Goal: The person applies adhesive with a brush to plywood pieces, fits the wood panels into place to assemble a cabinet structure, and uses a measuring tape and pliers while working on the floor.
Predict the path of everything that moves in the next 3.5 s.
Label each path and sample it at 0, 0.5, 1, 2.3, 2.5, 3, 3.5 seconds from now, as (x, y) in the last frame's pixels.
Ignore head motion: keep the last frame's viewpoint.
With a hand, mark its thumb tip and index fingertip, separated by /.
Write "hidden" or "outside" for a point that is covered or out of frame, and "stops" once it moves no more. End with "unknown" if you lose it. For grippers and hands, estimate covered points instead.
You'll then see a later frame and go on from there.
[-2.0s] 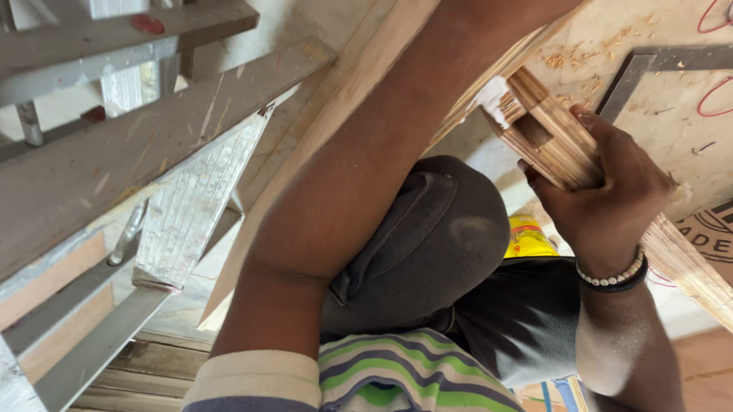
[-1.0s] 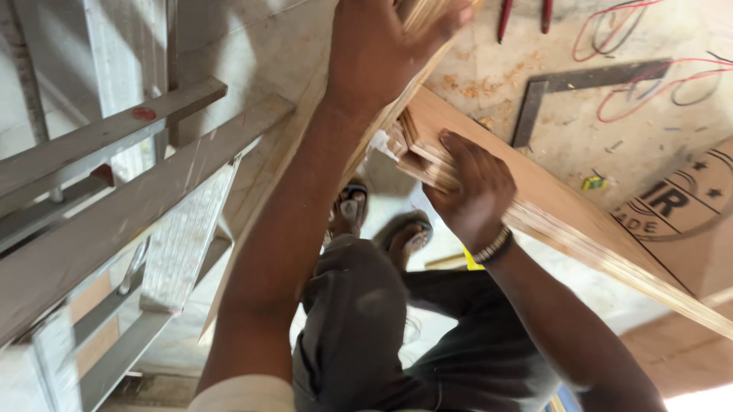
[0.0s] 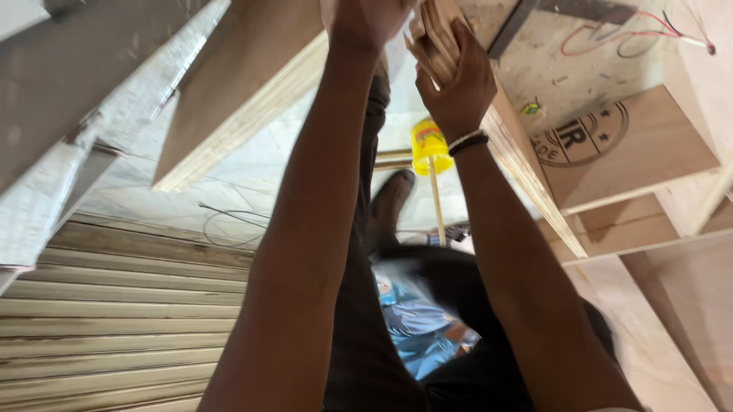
notched plywood panel: (504, 137) (486, 145) (466, 122) (474, 116) (476, 102) (481, 90) (483, 92)
long thick plywood panel: (391, 18) outside stops
right hand: (423, 66)/(460, 23) (447, 57)/(462, 63) (455, 64)/(438, 19) (469, 75)/(468, 26) (464, 123)/(488, 62) (464, 128)/(474, 95) (472, 130)/(480, 99)

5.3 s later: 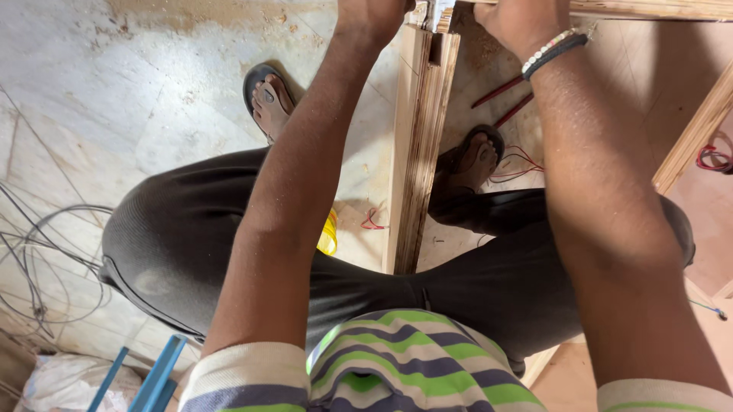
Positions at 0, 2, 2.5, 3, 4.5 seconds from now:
notched plywood panel: (418, 154) hidden hidden (430, 177) (405, 166)
red-handled pincers: (507, 98) (507, 98) (507, 98) (526, 82) (520, 18)

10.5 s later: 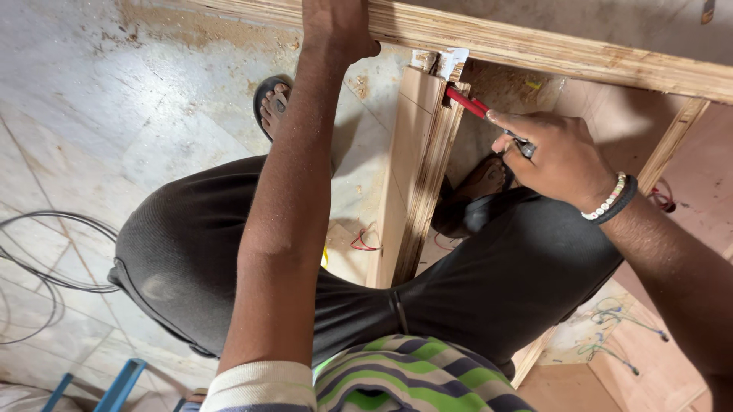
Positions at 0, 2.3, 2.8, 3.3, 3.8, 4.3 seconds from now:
long thick plywood panel: (458, 34) (456, 37) (411, 36) (432, 30) (422, 28) (417, 28)
red-handled pincers: (495, 120) (497, 125) (487, 129) (487, 121) (464, 125) (476, 133)
left hand: (371, 44)/(361, 2) (388, 51)/(368, 5) (388, 52)/outside (362, 38)/outside (358, 40)/outside (359, 36)/outside
right hand: (502, 148)/(487, 115) (507, 148)/(489, 119) (503, 151)/(486, 122) (494, 144)/(490, 121) (471, 158)/(462, 125) (477, 162)/(471, 156)

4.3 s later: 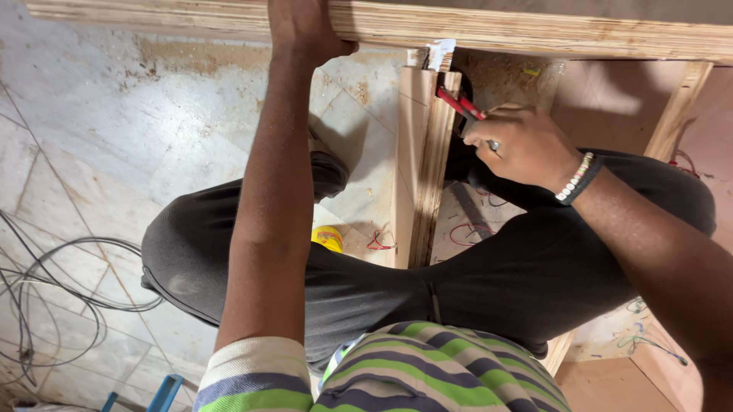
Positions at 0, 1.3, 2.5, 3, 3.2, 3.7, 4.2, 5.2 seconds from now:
long thick plywood panel: (407, 25) (410, 23) (416, 27) (400, 26) (401, 27) (409, 28) (402, 43) (507, 50)
red-handled pincers: (472, 117) (434, 118) (466, 91) (574, 59) (558, 68) (525, 99) (500, 96) hidden
left hand: (353, 40)/outside (351, 47)/(321, 8) (352, 46)/(327, 10) (350, 51)/outside (350, 50)/outside (355, 47)/(329, 3) (350, 57)/(322, 9) (400, 96)/(366, 66)
right hand: (477, 144)/(470, 140) (404, 143)/(407, 127) (437, 101)/(438, 94) (569, 39)/(559, 40) (537, 80)/(545, 84) (502, 121)/(510, 95) (490, 64)/(513, 28) (473, 96)/(507, 57)

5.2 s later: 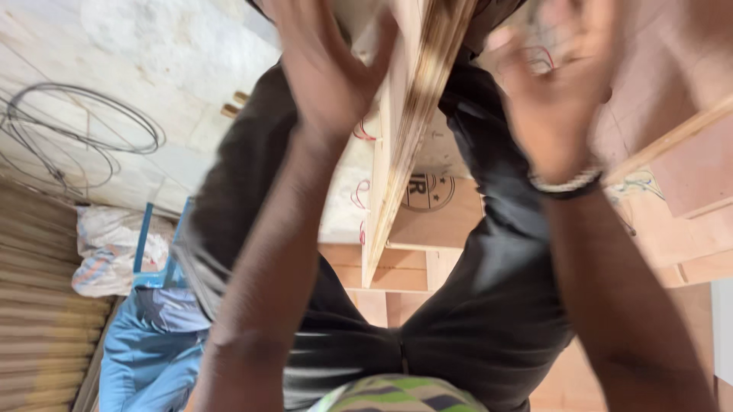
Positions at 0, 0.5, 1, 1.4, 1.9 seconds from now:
notched plywood panel: (407, 114) (409, 60) (410, 75) stops
left hand: (387, 16)/outside (424, 99)/(394, 52) (419, 108)/(398, 65) (431, 95)/(395, 57) (421, 103)/(399, 57)
right hand: (493, 51)/outside (412, 50)/(434, 18) (412, 73)/(448, 32) (406, 65)/(444, 21) (418, 72)/(453, 30)

